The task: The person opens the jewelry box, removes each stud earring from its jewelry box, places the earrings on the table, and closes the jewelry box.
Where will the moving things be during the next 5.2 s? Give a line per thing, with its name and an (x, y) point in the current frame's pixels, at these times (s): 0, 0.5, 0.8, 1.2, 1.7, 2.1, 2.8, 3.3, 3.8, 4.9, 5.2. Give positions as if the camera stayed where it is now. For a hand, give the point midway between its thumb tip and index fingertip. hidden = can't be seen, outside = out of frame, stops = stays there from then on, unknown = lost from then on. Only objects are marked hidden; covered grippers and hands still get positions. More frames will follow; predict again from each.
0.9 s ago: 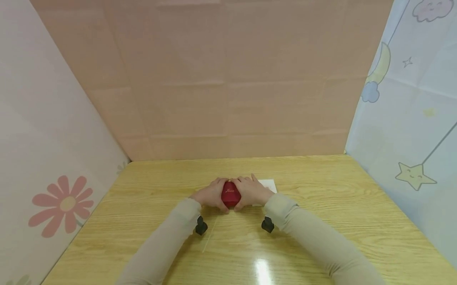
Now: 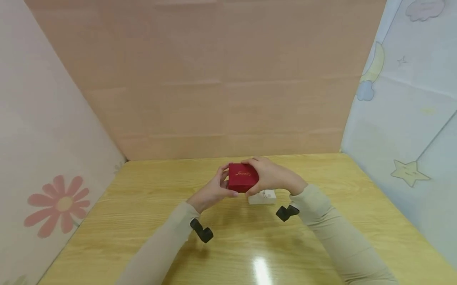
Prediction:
red jewelry box lid: (242, 175) (245, 179) (244, 179) (246, 183) (249, 182) (254, 172) (287, 171) (290, 184) (289, 188) (291, 191) (291, 191)
red jewelry box base with black insert: (242, 189) (245, 194) (242, 193) (248, 194) (252, 194) (247, 186) (241, 182) (242, 183) (243, 183) (242, 185) (241, 187)
left hand: (239, 180) (240, 185) (239, 185) (243, 187) (245, 188) (241, 187) (234, 187) (235, 188) (236, 190) stops
right hand: (247, 181) (249, 184) (241, 185) (240, 194) (245, 193) (248, 179) (283, 173) (286, 186) (286, 191) (284, 175) (284, 177)

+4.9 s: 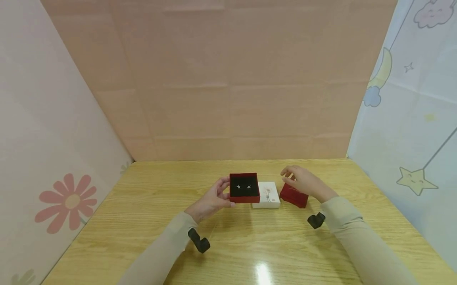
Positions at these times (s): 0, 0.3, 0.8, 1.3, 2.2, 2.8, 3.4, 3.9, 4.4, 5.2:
red jewelry box base with black insert: (244, 188) (243, 190) (244, 206) (237, 216) stops
silver star stud earring: (249, 187) (248, 189) (249, 206) (241, 216) stops
silver star stud earring: (239, 187) (238, 189) (239, 203) (232, 213) stops
left hand: (238, 193) (237, 195) (238, 210) (230, 219) stops
right hand: (287, 179) (287, 181) (286, 181) (287, 182) (286, 184) (273, 183) (246, 214) (245, 220) stops

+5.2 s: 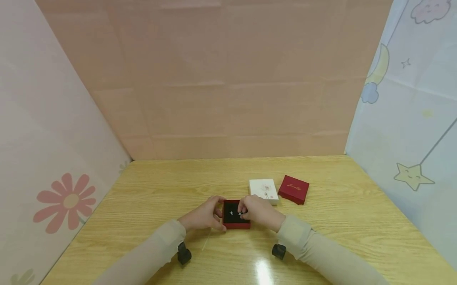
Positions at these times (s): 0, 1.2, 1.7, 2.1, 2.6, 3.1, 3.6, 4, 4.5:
silver star stud earring: (240, 214) (239, 212) (250, 204) (253, 218) (255, 222) stops
right hand: (243, 219) (243, 216) (254, 209) (259, 222) (259, 225) unknown

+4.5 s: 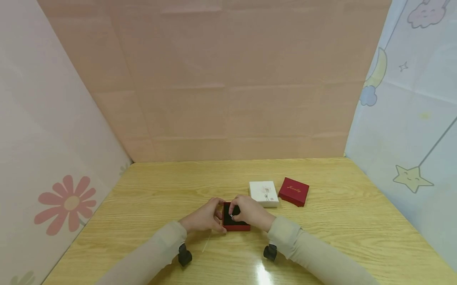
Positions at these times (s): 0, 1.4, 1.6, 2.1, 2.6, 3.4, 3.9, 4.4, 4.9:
red jewelry box base with black insert: (236, 218) (237, 216) (236, 215) (236, 215) (236, 215) (236, 216) (236, 216) (238, 191) (239, 185)
silver star stud earring: (231, 216) (235, 202) (248, 195) (258, 222) stops
left hand: (229, 219) (229, 219) (229, 219) (229, 219) (229, 219) (229, 220) (229, 219) (231, 192) (232, 186)
right hand: (235, 220) (239, 205) (252, 201) (264, 224) (263, 227) (263, 226) (264, 217) (265, 217) (268, 216)

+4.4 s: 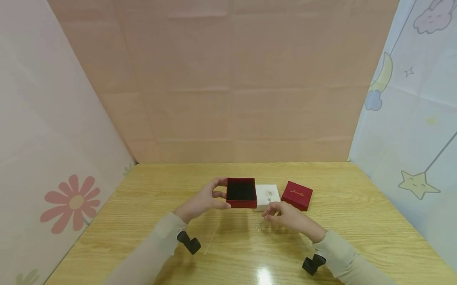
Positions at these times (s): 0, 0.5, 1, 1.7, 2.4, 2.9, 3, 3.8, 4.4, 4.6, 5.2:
red jewelry box lid: (297, 195) (297, 195) (297, 195) (290, 179) (249, 175) (245, 183) (245, 184) (246, 185) (246, 186) (244, 183) (232, 180)
red jewelry box base with black insert: (241, 193) (243, 187) (242, 188) (244, 189) (247, 198) (246, 202) (246, 203) (245, 203) (245, 204) (243, 200) (230, 193)
left hand: (234, 194) (235, 188) (235, 189) (237, 189) (241, 191) (241, 191) (241, 191) (238, 190) (239, 188) (236, 185) (226, 182)
right hand: (268, 220) (270, 219) (293, 186) (293, 181) (251, 182) (247, 191) (247, 191) (247, 193) (247, 194) (245, 191) (232, 186)

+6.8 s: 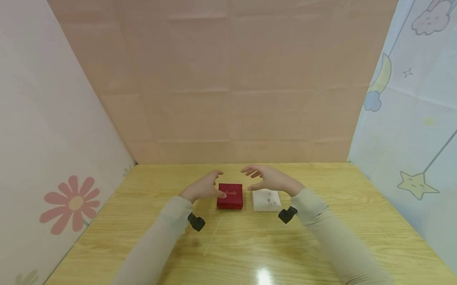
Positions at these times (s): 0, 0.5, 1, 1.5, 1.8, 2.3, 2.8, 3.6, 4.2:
white jewelry box with flower print: (266, 199) (266, 199) (271, 197) (268, 197) (263, 189) (260, 182) (259, 183) (253, 188) (249, 188)
left hand: (229, 186) (261, 195) (264, 202) (262, 202) (257, 189) (253, 183) (253, 186) (253, 188) (254, 190)
right hand: (248, 182) (272, 184) (271, 198) (268, 198) (266, 190) (264, 183) (258, 184) (251, 194) (252, 196)

